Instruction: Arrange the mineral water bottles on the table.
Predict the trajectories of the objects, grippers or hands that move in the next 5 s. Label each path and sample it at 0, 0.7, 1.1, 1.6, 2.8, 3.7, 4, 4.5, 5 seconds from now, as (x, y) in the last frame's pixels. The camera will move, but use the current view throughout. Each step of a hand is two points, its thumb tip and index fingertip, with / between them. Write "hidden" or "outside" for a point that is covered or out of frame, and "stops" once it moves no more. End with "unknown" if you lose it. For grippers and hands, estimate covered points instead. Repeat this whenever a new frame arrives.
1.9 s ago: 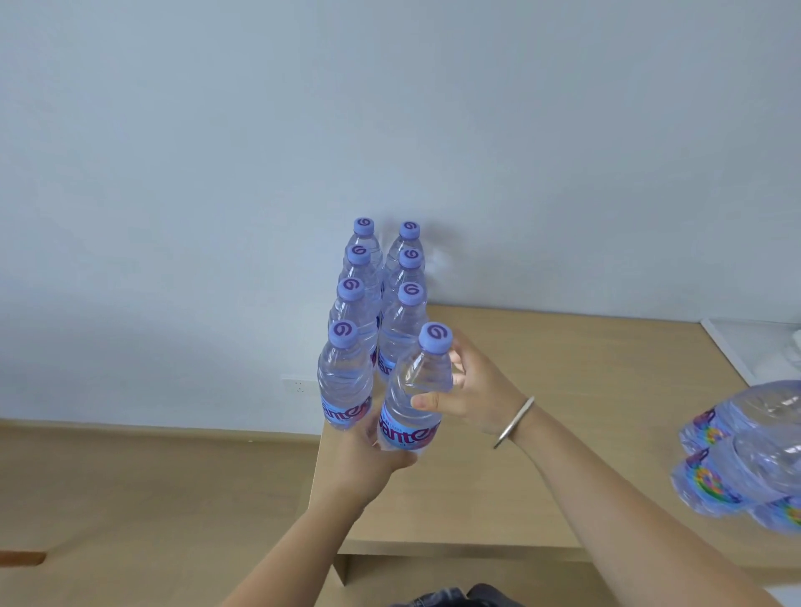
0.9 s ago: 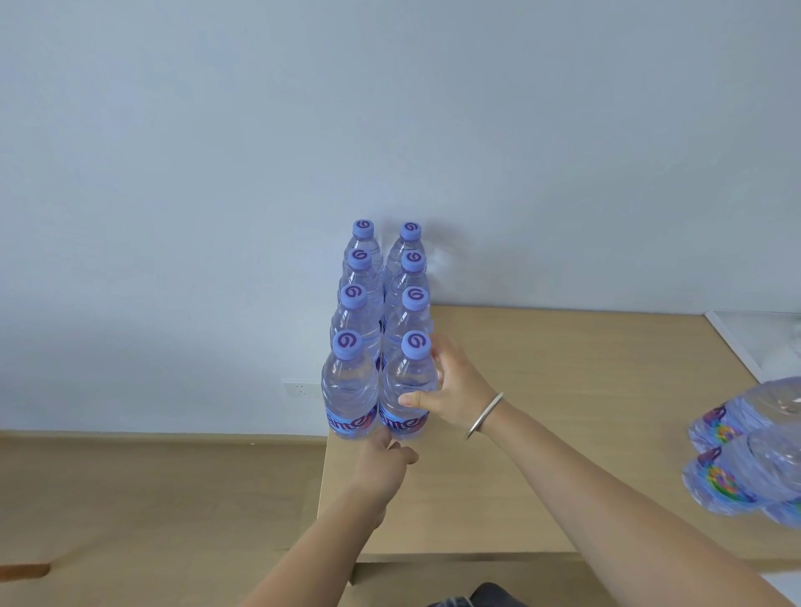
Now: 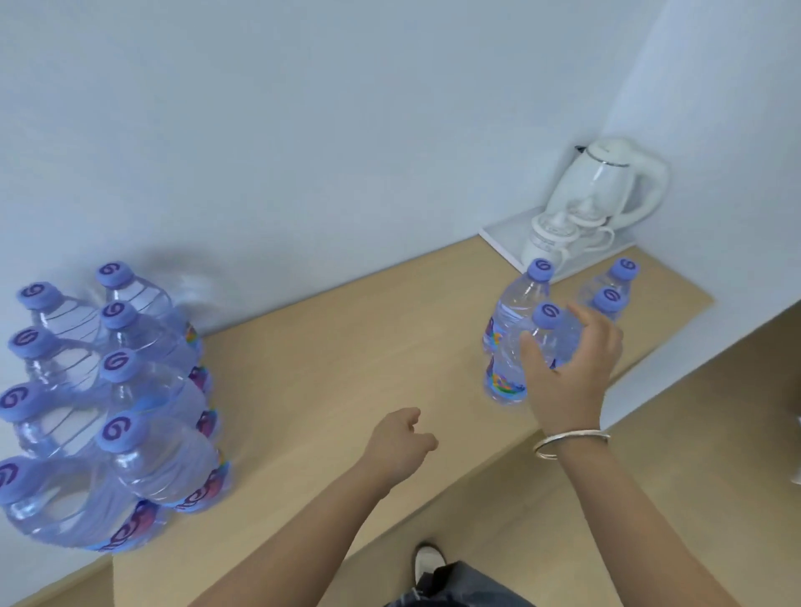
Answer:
clear water bottle with blue cap: (519, 357) (501, 347) (422, 321) (347, 314) (257, 324) (206, 304) stops
left hand: (430, 441)/(408, 430) (445, 417)/(422, 385) (447, 416)/(418, 367) (389, 380)/(337, 366) (297, 377)/(275, 370) (255, 362)/(242, 353) (258, 359)/(239, 346) (287, 343)/(259, 333) (406, 330)/(398, 318)
right hand: (523, 333)/(558, 306) (488, 326)/(513, 321) (429, 309)/(404, 279) (327, 299)/(344, 256) (218, 315)/(227, 286) (183, 308)/(199, 274) (183, 308)/(201, 273) (240, 294)/(254, 271) (471, 256)/(487, 228)

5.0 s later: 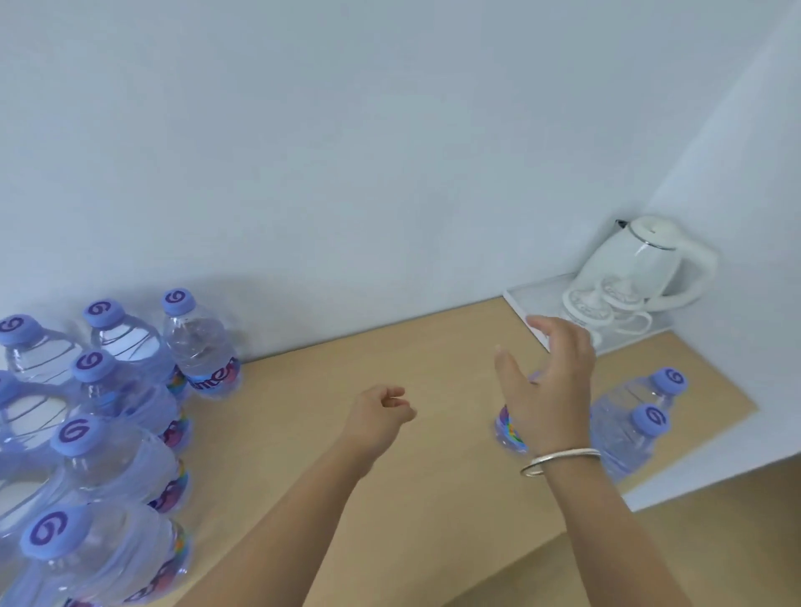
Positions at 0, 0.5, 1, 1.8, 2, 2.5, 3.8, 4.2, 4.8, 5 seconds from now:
clear water bottle with blue cap: (516, 419) (539, 405) (486, 393) (327, 402) (320, 403) (298, 381) (207, 391) stops
left hand: (412, 410)/(405, 392) (446, 436)/(443, 426) (427, 453)/(407, 412) (328, 529)/(361, 473) (337, 527)/(344, 474) (333, 483)/(298, 443) (250, 458)/(234, 429) (253, 456)/(234, 418) (259, 457)/(232, 431) (285, 457)/(263, 443)
right hand: (497, 350)/(520, 321) (514, 381)/(561, 372) (477, 366)/(500, 349) (328, 371)/(309, 314) (300, 367)/(295, 311) (277, 345)/(285, 310) (171, 403)/(179, 358) (174, 403)/(181, 352) (170, 406)/(184, 327) (200, 378)/(229, 309)

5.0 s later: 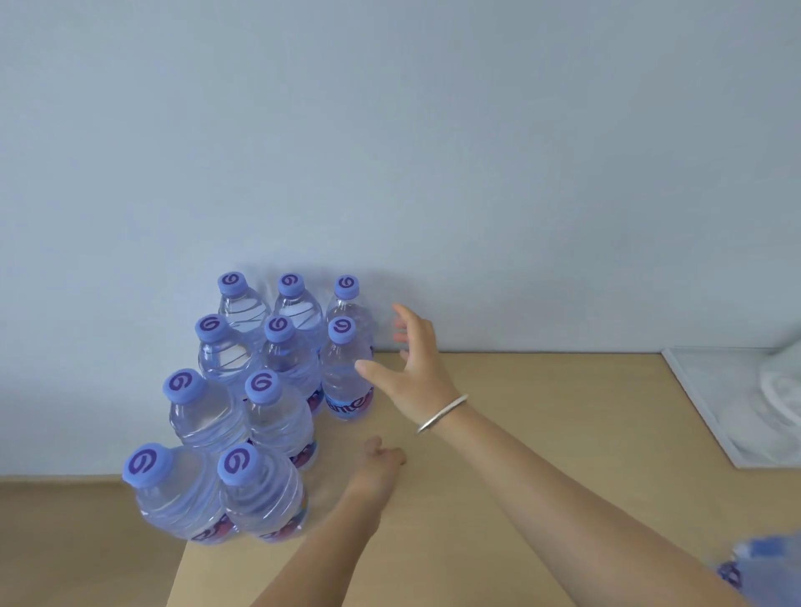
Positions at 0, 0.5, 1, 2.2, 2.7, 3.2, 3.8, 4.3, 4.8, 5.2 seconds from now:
clear water bottle with blue cap: outside outside outside (543, 452) (454, 455) (395, 474) (372, 442) (347, 430) (341, 424) (341, 423)
left hand: (399, 455)/(379, 433) (531, 500)/(515, 474) (570, 523)/(560, 498) (453, 458)/(504, 466) (414, 540)/(428, 475) (391, 580)/(413, 510) (383, 515)/(367, 464) (374, 518)/(354, 477) (376, 495)/(356, 461) (381, 490)/(356, 458)
right hand: (355, 363)/(389, 305) (793, 515)/outside outside (527, 387)/(556, 352) (455, 372)/(443, 352) (391, 412)/(375, 365) (362, 432)/(355, 379) (334, 441)/(333, 383) (330, 438)/(327, 372) (332, 435)/(324, 373)

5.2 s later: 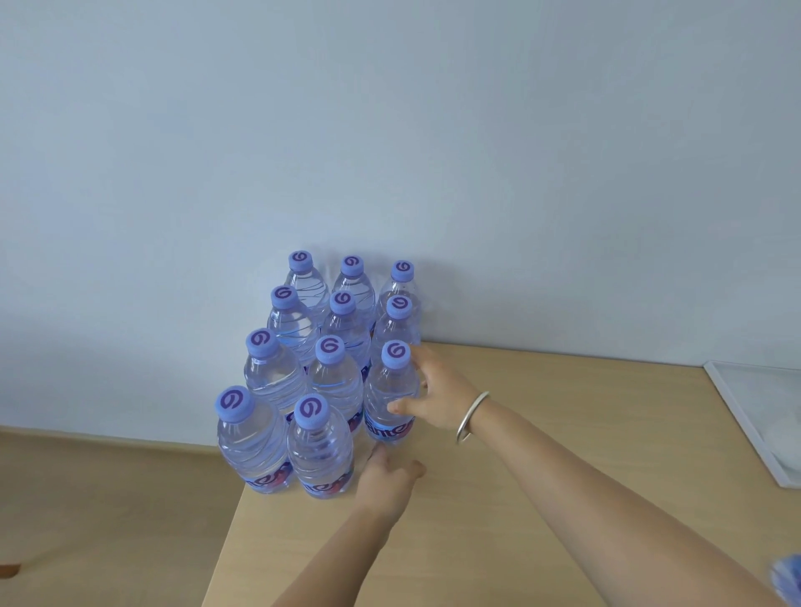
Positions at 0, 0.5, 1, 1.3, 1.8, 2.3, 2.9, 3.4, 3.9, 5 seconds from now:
clear water bottle with blue cap: (789, 579) (789, 579) (789, 579) (789, 579) outside (740, 527) (533, 418) (452, 402) (410, 408) (385, 453)
left hand: (422, 462)/(397, 433) (421, 471)/(400, 443) (551, 521)/(516, 461) (643, 543)/(606, 473) (659, 556)/(624, 484) (636, 574)/(595, 472) (508, 525)/(502, 476) (452, 518)/(460, 475) (424, 504)/(410, 453) (394, 530)/(369, 490)
right hand: (384, 402)/(379, 346) (391, 412)/(408, 353) (702, 510)/(710, 490) outside outside (710, 505)/(770, 493) (542, 400)/(553, 362) (461, 377)/(459, 338) (404, 401)/(413, 362) (368, 474)/(385, 419)

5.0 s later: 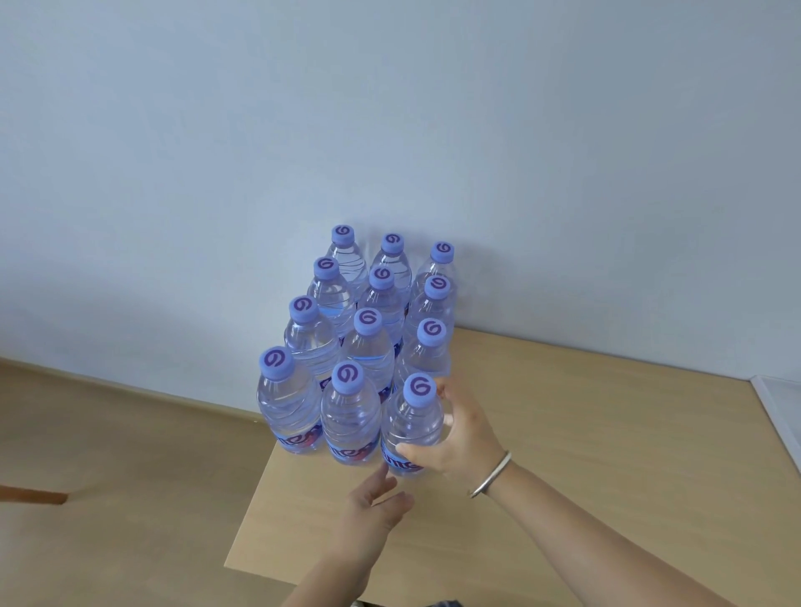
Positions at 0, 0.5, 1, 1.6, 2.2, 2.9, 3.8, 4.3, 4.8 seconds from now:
left hand: (414, 502)/(391, 462) (446, 507)/(447, 487) (438, 398)/(411, 379) (442, 399)/(410, 397) (443, 402)/(408, 396) (443, 374)/(424, 323) (286, 329)/(310, 323) (300, 348)/(315, 325) (299, 351)/(315, 327)
right hand: (396, 444)/(415, 394) (443, 402)/(448, 392) (407, 364)/(420, 341) (406, 367)/(419, 352) (440, 334)/(439, 334) (432, 310)/(432, 291) (450, 291)/(440, 284) (450, 295)/(444, 288) (446, 298)/(437, 292)

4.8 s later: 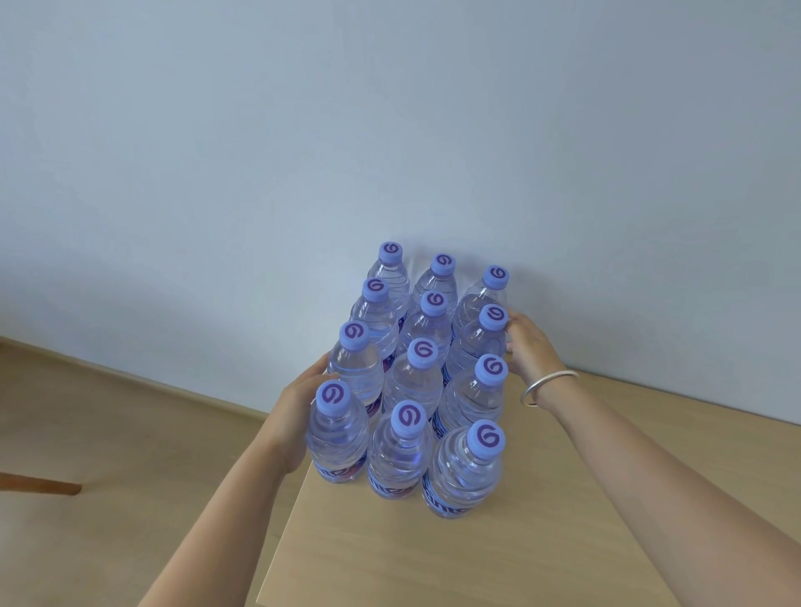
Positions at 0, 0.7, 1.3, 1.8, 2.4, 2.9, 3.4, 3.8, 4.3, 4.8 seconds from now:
left hand: (343, 377)/(360, 350) (349, 313)/(377, 334) (363, 325)/(381, 342) (341, 256)/(355, 283) (370, 243)/(373, 272) (326, 311)/(366, 335) (329, 504)/(336, 426) (396, 493)/(313, 410) (398, 492)/(314, 412) (396, 514)/(319, 444)
right hand: (496, 325)/(484, 317) (508, 321)/(491, 306) (506, 322)/(491, 309) (513, 305)/(502, 297) (499, 301)/(489, 298) (497, 349)/(481, 323) (446, 544)/(464, 458) (415, 500)/(457, 453) (414, 494)/(462, 457) (441, 534)/(468, 493)

